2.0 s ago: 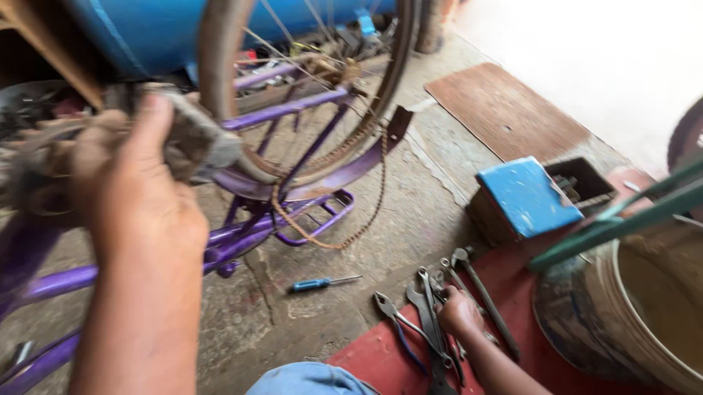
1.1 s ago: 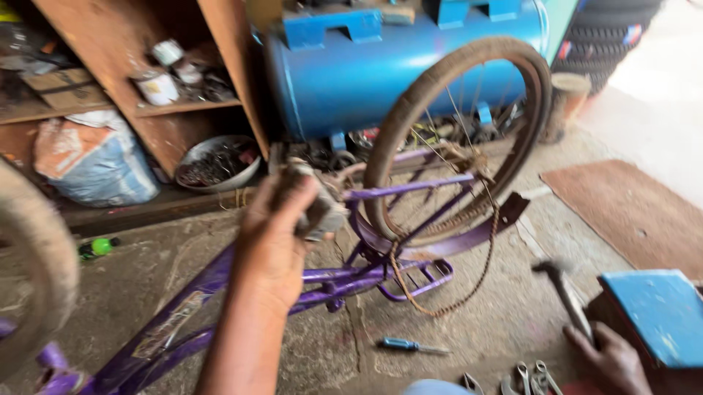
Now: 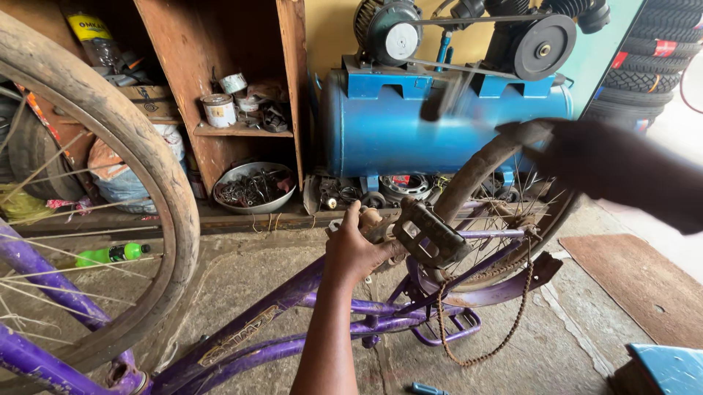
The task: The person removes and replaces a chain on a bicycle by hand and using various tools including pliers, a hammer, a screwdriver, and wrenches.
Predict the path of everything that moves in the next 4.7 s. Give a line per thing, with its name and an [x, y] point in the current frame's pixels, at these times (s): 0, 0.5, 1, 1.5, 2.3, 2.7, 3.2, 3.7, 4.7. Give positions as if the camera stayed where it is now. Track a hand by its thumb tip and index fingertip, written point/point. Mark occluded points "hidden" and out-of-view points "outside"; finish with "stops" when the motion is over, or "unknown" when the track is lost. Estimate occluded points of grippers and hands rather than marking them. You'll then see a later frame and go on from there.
claw hammer: [500, 123] [477, 174] [480, 205] [599, 148] [474, 198] [514, 226] [507, 212] [505, 165] [412, 153]
bicycle crankset with pedals: [387, 233] [386, 232] [386, 234] [387, 229] [389, 228] [429, 227] [398, 240] [389, 248] [387, 241]
left hand: [410, 240]/[353, 202] [408, 240]/[351, 207] [407, 240]/[349, 206] [407, 241]/[350, 202] [407, 243]/[360, 202] [456, 208]/[436, 184] [383, 277]/[368, 287] [370, 183]/[377, 192] [363, 185]/[374, 191]
right hand: [521, 162]/[535, 167] [513, 183]/[501, 164] [503, 231]/[494, 202] [493, 230]/[486, 194] [488, 232]/[479, 185] [495, 230]/[491, 226] [493, 215]/[486, 217] [502, 182]/[500, 158] [427, 176]/[416, 147]

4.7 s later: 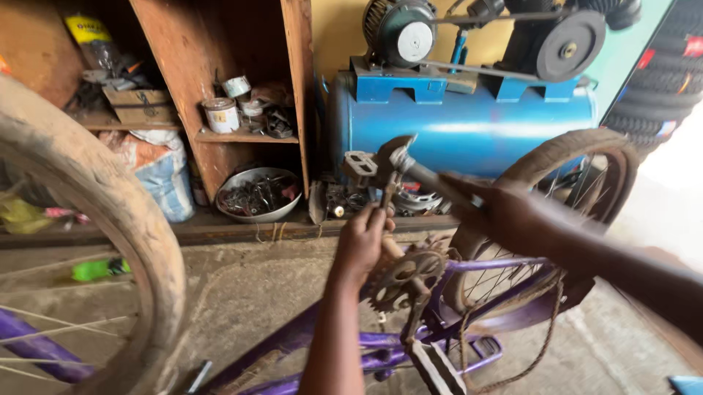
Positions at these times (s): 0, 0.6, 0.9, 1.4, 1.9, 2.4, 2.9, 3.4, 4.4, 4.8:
claw hammer: [442, 187] [429, 210] [499, 214] outside outside [442, 379] outside outside stops
bicycle crankset with pedals: [406, 280] [404, 284] [413, 284] [424, 282] [425, 276] [430, 279] [433, 288] [444, 287] [633, 379] [633, 379]
left hand: [379, 214]/[391, 220] [374, 216]/[388, 222] [378, 215]/[384, 227] [387, 226]/[380, 224] [387, 225]/[380, 217] [392, 223]/[380, 218] [371, 226]/[366, 231] [415, 301]/[418, 313] outside outside
right hand: [460, 215]/[445, 177] [461, 228]/[449, 186] [500, 235]/[498, 236] [464, 389]/[464, 380] [434, 369]/[433, 373] [455, 304]/[437, 316] [446, 349]/[435, 333] [456, 314]/[449, 298] outside outside

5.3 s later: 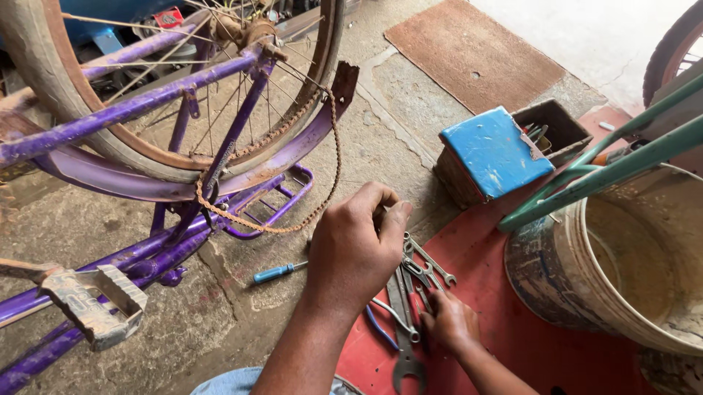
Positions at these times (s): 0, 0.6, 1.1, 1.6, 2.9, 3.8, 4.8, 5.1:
silver open-ended wrench: [424, 298] [446, 271] [429, 239] [407, 196] outside hidden outside outside
bicycle crankset with pedals: [38, 276] [38, 276] [38, 276] [38, 276] hidden hidden outside outside
left hand: [405, 202]/[395, 210] [399, 191]/[390, 202] [338, 183]/[331, 192] outside outside outside outside outside
right hand: [421, 314]/[430, 300] [461, 273]/[468, 263] [453, 289]/[454, 273] [389, 198]/[399, 201] outside unknown

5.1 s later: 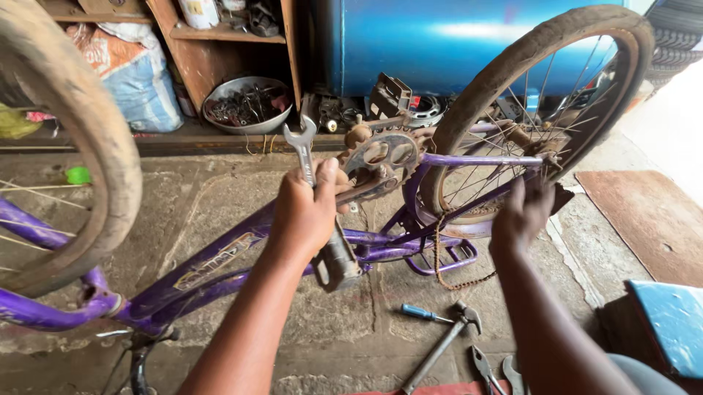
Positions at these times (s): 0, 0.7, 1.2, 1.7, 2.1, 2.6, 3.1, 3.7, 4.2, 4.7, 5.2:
claw hammer: [437, 349] [464, 322] [584, 155] hidden outside outside hidden hidden hidden hidden [541, 143]
silver open-ended wrench: [309, 170] [314, 163] [333, 148] [338, 132] [348, 127] [354, 131] [354, 134] [355, 131] [339, 140] [344, 133] [346, 117]
left hand: [335, 163]/[344, 184] [336, 160]/[343, 174] [348, 148]/[346, 168] [354, 142]/[353, 181] [355, 138]/[345, 176] [361, 145]/[347, 181] [356, 151]/[346, 183] [362, 150]/[346, 184] [346, 150]/[357, 173] [338, 139]/[354, 171] [350, 127]/[359, 152]
right hand: [521, 180]/[539, 173] [448, 324]/[462, 325] [569, 135]/[578, 149] [448, 5]/outside outside outside outside outside [496, 31]/outside [507, 30]/[482, 15] [507, 86]/[486, 78]

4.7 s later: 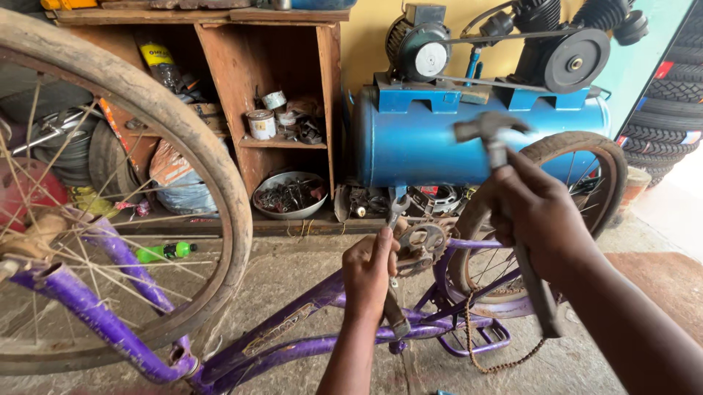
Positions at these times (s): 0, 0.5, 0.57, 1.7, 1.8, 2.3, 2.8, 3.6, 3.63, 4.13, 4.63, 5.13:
claw hammer: [516, 214] [509, 253] [504, 258] [552, 221] [565, 222] [521, 222] [506, 250] [512, 228] [512, 239] [413, 366] hidden hidden
silver open-ended wrench: [391, 228] [394, 218] [397, 217] [397, 209] [398, 209] [396, 205] [389, 207] [357, 209] [358, 209] [390, 192] [436, 167] [460, 160]
bicycle crankset with pedals: [417, 248] [417, 249] [418, 248] [416, 244] [417, 245] [420, 244] [423, 247] [428, 242] [426, 242] [439, 231] [436, 229] [427, 226]
left hand: [388, 233]/[398, 255] [398, 226]/[402, 242] [400, 225]/[404, 241] [390, 216]/[401, 233] [391, 215]/[399, 235] [392, 214]/[398, 235] [390, 214]/[401, 229] [358, 200]/[382, 220] [361, 199]/[384, 219] [414, 196]/[427, 219] [455, 186]/[457, 207] [442, 188]/[452, 187]
right hand: [497, 177]/[482, 163] [502, 205]/[489, 196] [489, 209]/[477, 204] [560, 179]/[546, 187] [562, 181]/[554, 177] [511, 176]/[500, 176] [468, 208]/[464, 220] [494, 197]/[489, 210] [495, 213]/[489, 227] [467, 343]/[471, 342] unknown

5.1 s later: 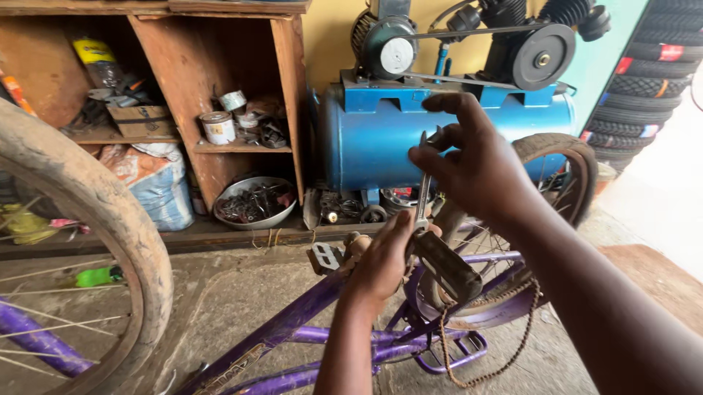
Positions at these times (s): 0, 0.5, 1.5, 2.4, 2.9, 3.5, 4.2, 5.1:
silver open-ended wrench: [424, 184] [419, 206] [385, 252] [427, 281] [494, 237] [435, 231] [419, 306] [491, 235]
bicycle crankset with pedals: [390, 258] [381, 260] [382, 270] [392, 271] [396, 274] [393, 271] [395, 276] [399, 274]
left hand: [406, 214]/[418, 208] [410, 242]/[428, 225] [395, 228]/[426, 232] [435, 251]/[435, 243] [428, 266]/[438, 239] [419, 238]/[442, 250] [430, 287]/[431, 278] [429, 245]/[439, 246]
right hand: [419, 159]/[433, 117] [418, 181]/[418, 162] [387, 263]/[388, 277] [401, 330]/[404, 323] [523, 234]/[537, 229] [423, 258]/[425, 209] [416, 328]/[420, 322] [526, 222]/[524, 206]

